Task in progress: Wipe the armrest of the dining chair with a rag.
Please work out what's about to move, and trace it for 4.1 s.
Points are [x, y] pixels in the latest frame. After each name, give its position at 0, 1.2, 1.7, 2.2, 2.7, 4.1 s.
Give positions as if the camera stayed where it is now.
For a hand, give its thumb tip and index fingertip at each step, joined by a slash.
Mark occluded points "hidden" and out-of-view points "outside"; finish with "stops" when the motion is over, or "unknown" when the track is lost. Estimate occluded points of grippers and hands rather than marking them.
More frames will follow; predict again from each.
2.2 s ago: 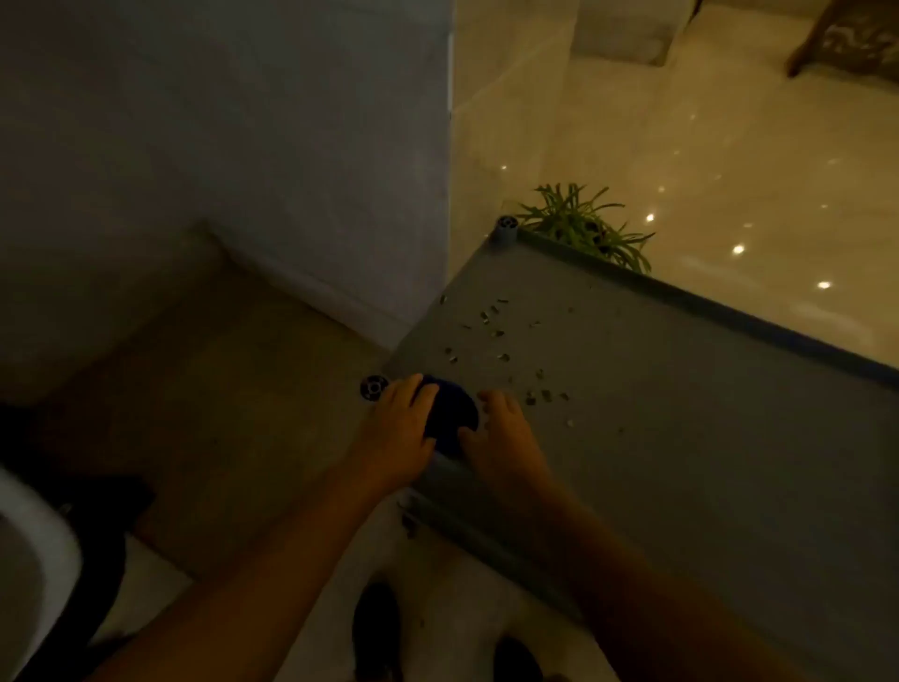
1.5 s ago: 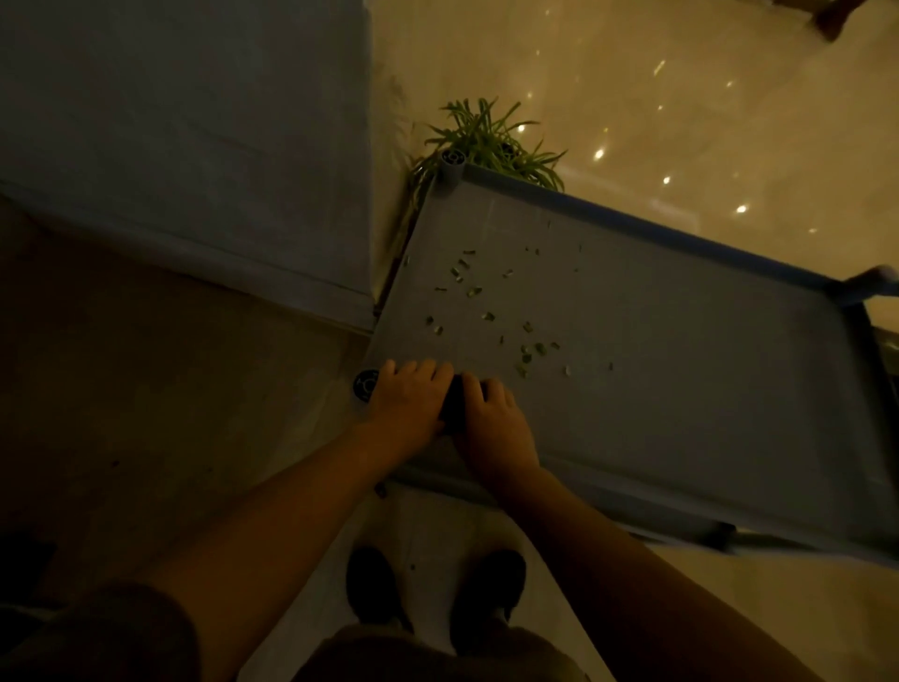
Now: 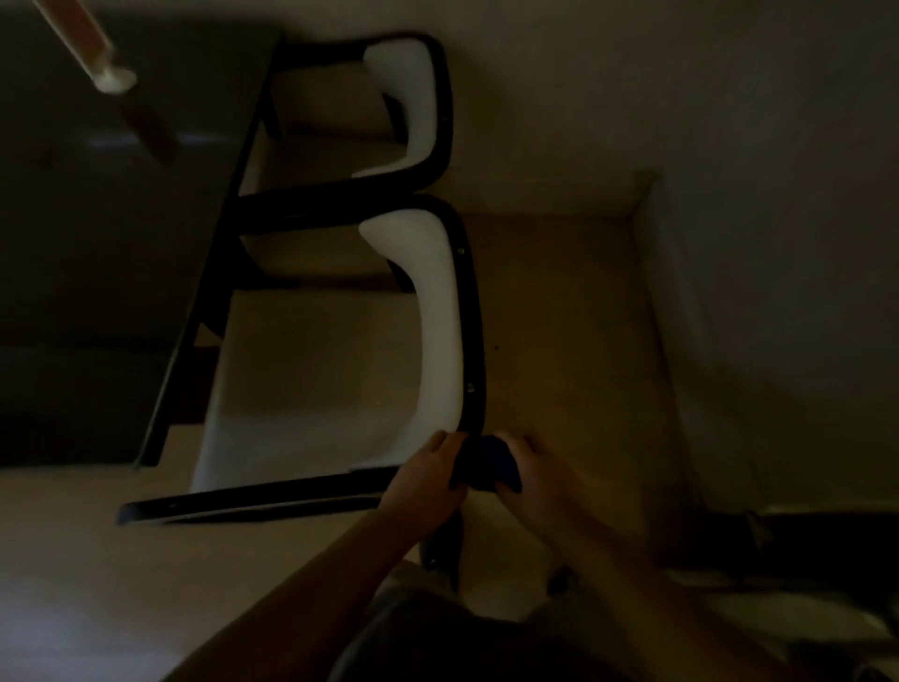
dark blue rag: [486, 463] [472, 407] [471, 309] [451, 216] [445, 182] [468, 435]
left hand: [467, 473]/[469, 434] [458, 407]/[450, 393] [458, 314]/[449, 306] [441, 221]/[437, 216] [429, 188]/[428, 177] [450, 439]/[447, 427]
right hand: [488, 477]/[496, 427] [473, 407]/[484, 399] [462, 306]/[479, 296] [455, 226]/[457, 209] [452, 188]/[445, 170] [478, 441]/[476, 411]

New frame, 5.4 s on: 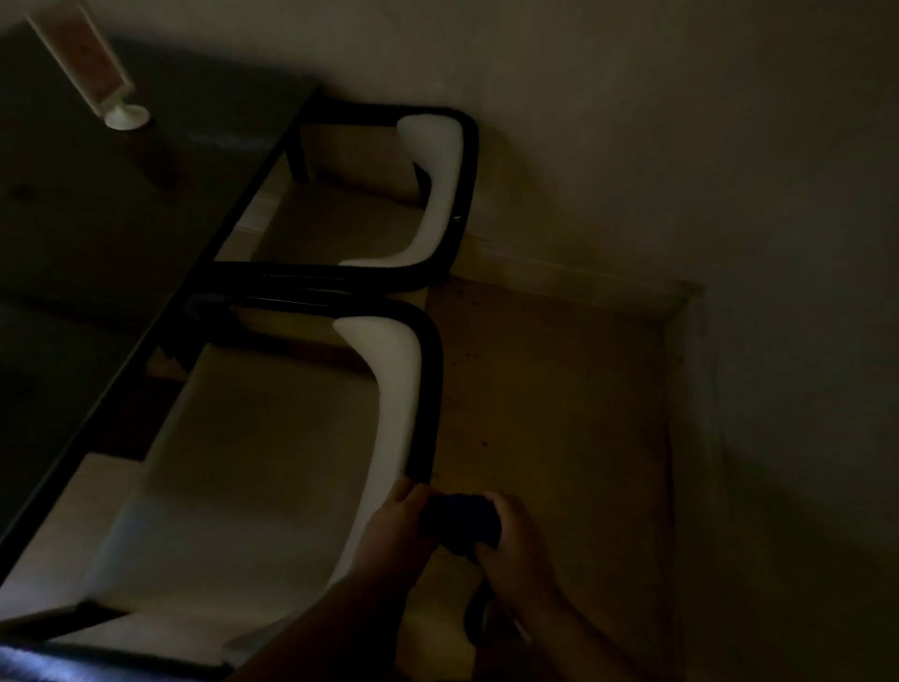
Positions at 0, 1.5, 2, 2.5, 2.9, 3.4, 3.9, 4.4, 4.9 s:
dark blue rag: [461, 522] [445, 239] [459, 204] [469, 141] [471, 115] [476, 163] [454, 226] [448, 240] [470, 176]
left hand: [435, 529]/[435, 509] [438, 233]/[432, 226] [449, 205]/[447, 196] [462, 134]/[460, 128] [463, 103]/[464, 95] [462, 159]/[467, 156] [438, 223]/[438, 221] [446, 245]/[435, 242] [452, 183]/[457, 173]
right hand: [466, 528]/[475, 491] [441, 248]/[457, 232] [453, 204]/[467, 205] [470, 146]/[480, 145] [475, 122]/[481, 112] unknown

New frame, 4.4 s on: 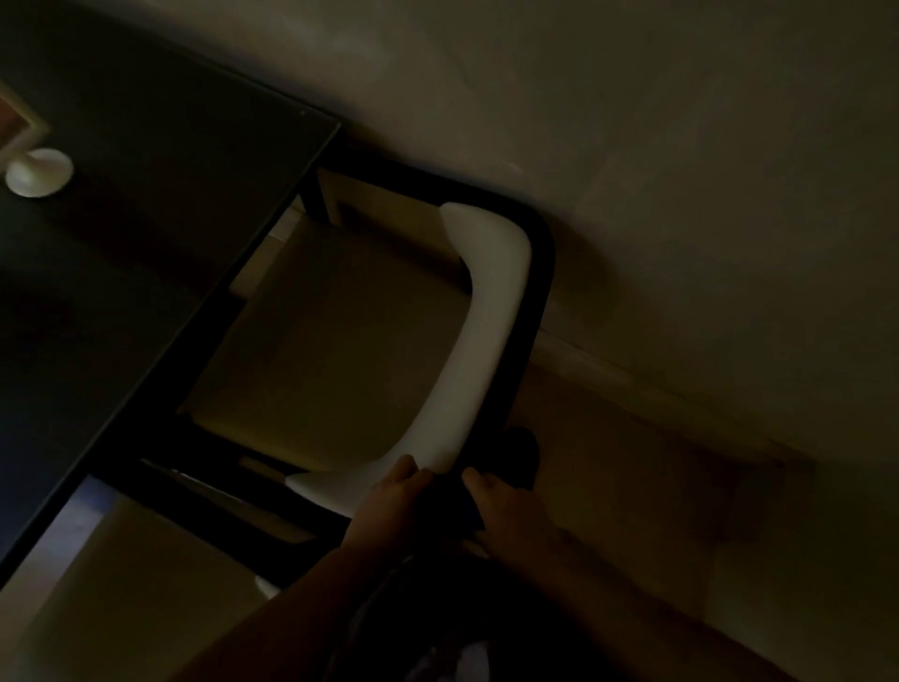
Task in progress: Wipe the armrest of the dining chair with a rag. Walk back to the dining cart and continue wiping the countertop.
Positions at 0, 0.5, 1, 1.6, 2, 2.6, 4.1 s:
dark blue rag: [449, 502] [519, 358] [555, 234] [469, 379] outside outside hidden
left hand: [443, 517]/[428, 497] [487, 365]/[501, 345] [531, 223]/[543, 220] [431, 406]/[436, 389] outside outside unknown
right hand: [450, 523]/[458, 469] [531, 357]/[530, 327] [560, 251]/[566, 220] [495, 366]/[474, 361] [308, 629]/[285, 651] outside unknown

